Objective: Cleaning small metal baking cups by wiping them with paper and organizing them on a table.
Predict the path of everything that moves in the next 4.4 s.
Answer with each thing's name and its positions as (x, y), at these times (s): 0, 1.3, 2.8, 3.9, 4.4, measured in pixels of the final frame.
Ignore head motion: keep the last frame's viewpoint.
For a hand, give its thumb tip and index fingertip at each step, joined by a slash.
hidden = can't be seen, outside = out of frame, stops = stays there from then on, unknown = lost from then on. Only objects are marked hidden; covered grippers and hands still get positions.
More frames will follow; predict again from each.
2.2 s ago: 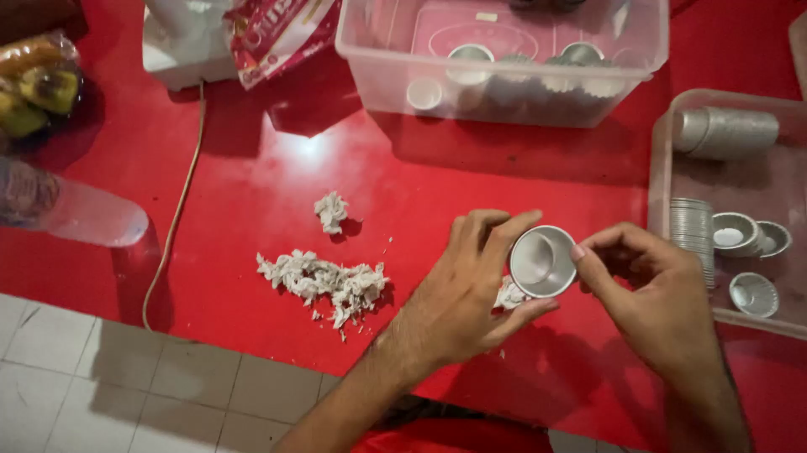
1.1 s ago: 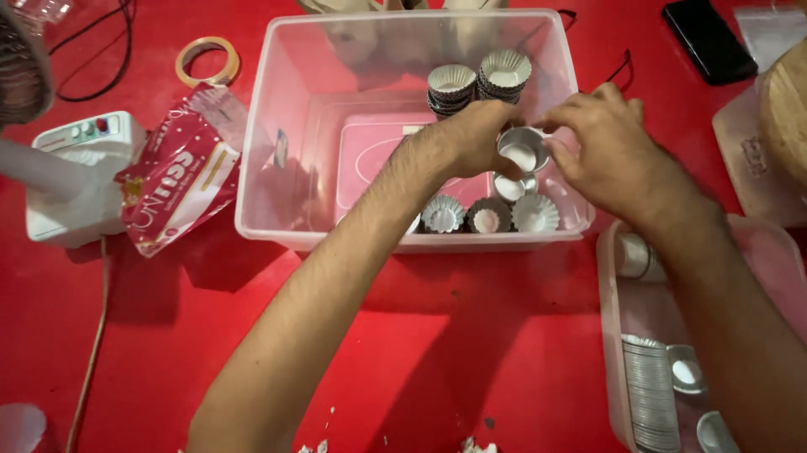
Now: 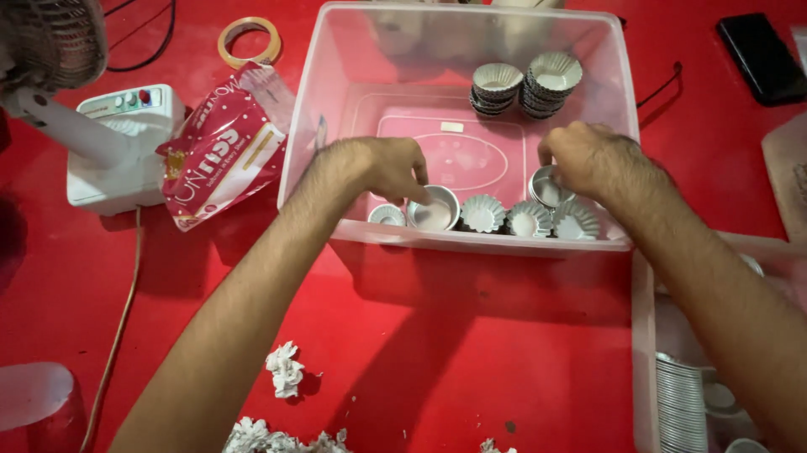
smooth round metal cup: (550, 186) (437, 215) (429, 213) stops
smooth round metal cup: (432, 209) (419, 109) (572, 180) stops
crumpled white paper wad: (494, 448) hidden hidden outside outside
left hand: (428, 199)/(421, 189) (409, 108)/(401, 110) (554, 169)/(548, 163) (536, 422)/(533, 386) outside/(634, 446)
right hand: (551, 178)/(547, 172) (452, 202)/(447, 201) (602, 184)/(590, 175) outside outside

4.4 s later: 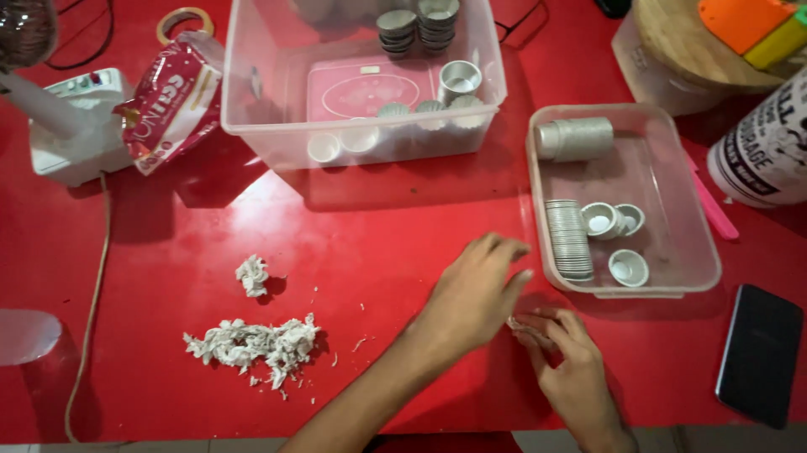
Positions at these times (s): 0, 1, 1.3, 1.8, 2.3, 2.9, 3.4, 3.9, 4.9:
stack of smooth metal cups: (575, 140) (575, 140) (575, 140) (579, 140) (592, 133) (509, 174) (499, 198) stops
fluted metal baking cup: hidden hidden hidden hidden hidden (523, 164) (513, 190) (529, 212) (436, 310)
left hand: (528, 273)/(526, 252) (558, 200)/(553, 198) (548, 183)/(550, 183) (578, 153)/(596, 127) (585, 165)/(606, 97) (520, 211)/(505, 140) (506, 229)/(498, 167) (505, 227)/(486, 165) (450, 338)/(437, 290)
right hand: (522, 336)/(518, 318) (595, 311)/(599, 290) (588, 317)/(592, 294) (580, 338)/(580, 320) (574, 341)/(576, 321) (564, 322)/(564, 302) (525, 178)/(531, 172) (545, 200)/(545, 199) (529, 338)/(519, 301)

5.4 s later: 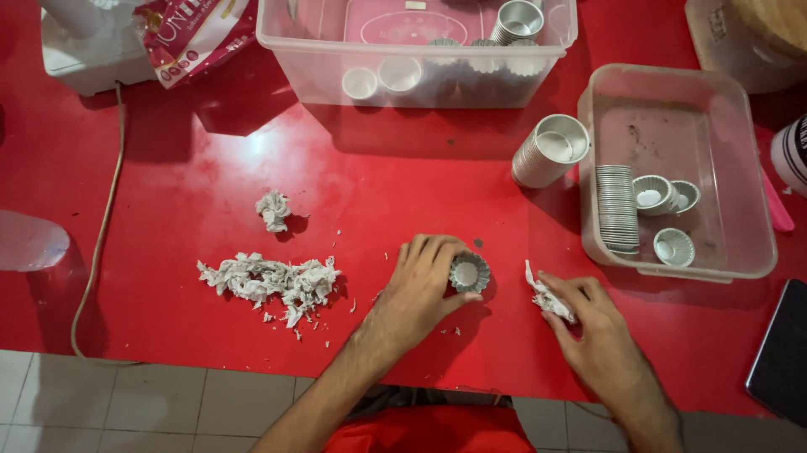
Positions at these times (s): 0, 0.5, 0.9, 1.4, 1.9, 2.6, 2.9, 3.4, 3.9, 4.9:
crumpled white paper wad: (550, 299) (560, 300) (449, 309) (535, 246) (442, 291) (467, 316) (472, 314) (459, 332) (475, 301) (458, 328)
fluted metal baking cup: (468, 273) (433, 266) (402, 290) (425, 284) (435, 285) (448, 303) (451, 307) (441, 312) (460, 313) (448, 317)
fluted metal baking cup: hidden (466, 276) (466, 276) (547, 230) stops
left hand: (481, 302)/(466, 255) (448, 294)/(431, 246) (413, 310)/(401, 272) (435, 304)/(421, 262) (435, 309)/(431, 266) (456, 317)/(468, 289) (457, 324)/(467, 288) (444, 329)/(463, 290) (457, 332)/(465, 281) (444, 327)/(467, 290)
right hand: (547, 315)/(542, 274) (552, 313)/(550, 279) (453, 326)/(437, 298) (539, 267)/(537, 234) (446, 301)/(438, 287) (457, 317)/(455, 317) (455, 316)/(450, 302) (460, 335)/(441, 323) (469, 312)/(465, 310) (468, 326)/(450, 313)

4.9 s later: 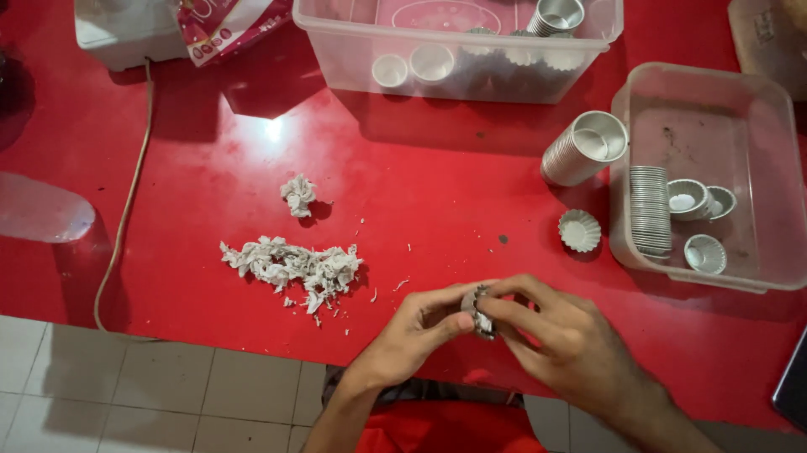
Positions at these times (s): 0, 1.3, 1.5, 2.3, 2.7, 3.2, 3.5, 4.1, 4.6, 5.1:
crumpled white paper wad: (485, 322) (488, 291) (483, 316) (516, 281) (520, 292) (526, 290) (488, 302) (496, 284) (494, 287) (492, 281)
fluted metal baking cup: (477, 310) (478, 284) (481, 281) (486, 281) (488, 289) (481, 283) (472, 282) stops
left hand: (474, 319)/(496, 285) (476, 306)/(474, 260) (465, 301)/(476, 257) (501, 311)/(476, 257) (480, 304)/(485, 267) (497, 316)/(474, 254) (473, 305)/(467, 257) (476, 304)/(461, 247) (475, 297)/(478, 282) (474, 296)/(478, 285)
right hand: (496, 321)/(480, 306) (496, 300)/(481, 279) (506, 316)/(479, 304) (504, 283)/(506, 274) (499, 294)/(506, 289) (503, 288)/(518, 288) (498, 305)/(487, 279) (495, 288)/(502, 282) (502, 293)/(497, 283) (500, 284)/(499, 288)

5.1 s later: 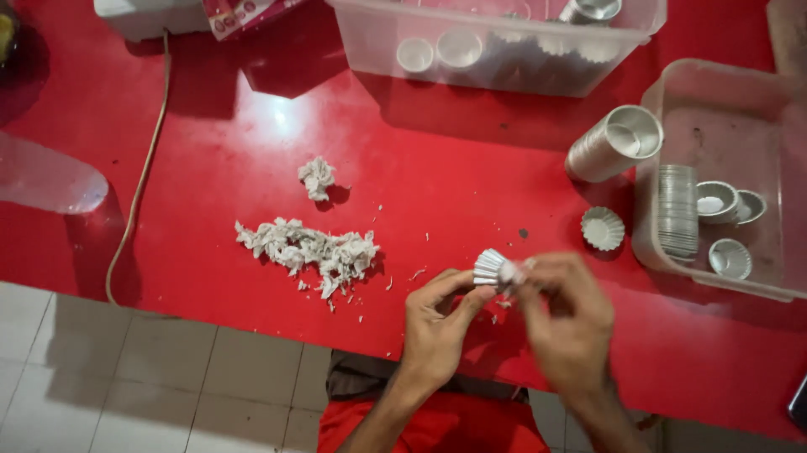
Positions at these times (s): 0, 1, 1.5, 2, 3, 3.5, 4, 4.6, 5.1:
crumpled white paper wad: (511, 273) (520, 284) (516, 268) (529, 272) (506, 305) (535, 297) (537, 286) (569, 288) (511, 311)
fluted metal baking cup: (492, 269) (509, 267) (506, 296) (506, 294) (480, 269) (507, 296) (505, 297) (498, 284) (501, 307)
left hand: (492, 288)/(496, 277) (498, 286)/(507, 272) (489, 304)/(502, 291) (515, 315)/(506, 265) (476, 281)/(487, 253) (506, 302)/(511, 278) (497, 312)/(483, 289) (510, 316)/(488, 240) (517, 330)/(509, 280)
right hand: (519, 277)/(518, 281) (519, 301)/(517, 294) (525, 273)/(511, 268) (524, 276)/(523, 274) (516, 317)/(506, 307) (525, 298)/(521, 288) (534, 295)/(534, 278) (580, 300)/(583, 291) (513, 313)/(511, 299)

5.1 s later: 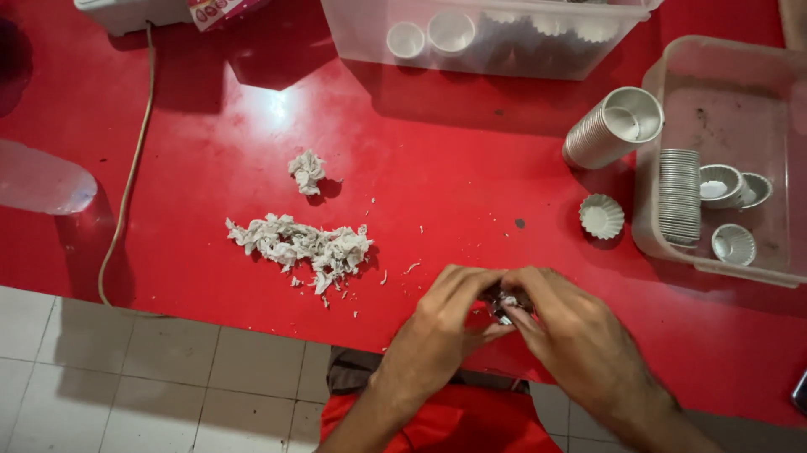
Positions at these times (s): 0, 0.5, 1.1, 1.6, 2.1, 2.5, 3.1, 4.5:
crumpled white paper wad: (507, 306) (541, 269) (573, 264) (386, 306) (436, 261) (469, 299) (459, 209) (433, 299)
fluted metal baking cup: (497, 302) (489, 289) (473, 283) (417, 293) (419, 297) (418, 300) (412, 299) (416, 269)
left hand: (513, 325)/(504, 275) (506, 321)/(484, 264) (489, 315)/(471, 254) (439, 320)/(398, 262) (438, 325)/(403, 267) (437, 325)/(406, 270) (430, 322)/(400, 267) (397, 292)/(428, 247)
right hand: (510, 308)/(507, 294) (539, 278)/(555, 255) (574, 267)/(576, 247) (399, 326)/(405, 288) (434, 270)/(436, 260) (456, 312)/(462, 301) (453, 214)/(461, 210) (442, 308)/(439, 304)

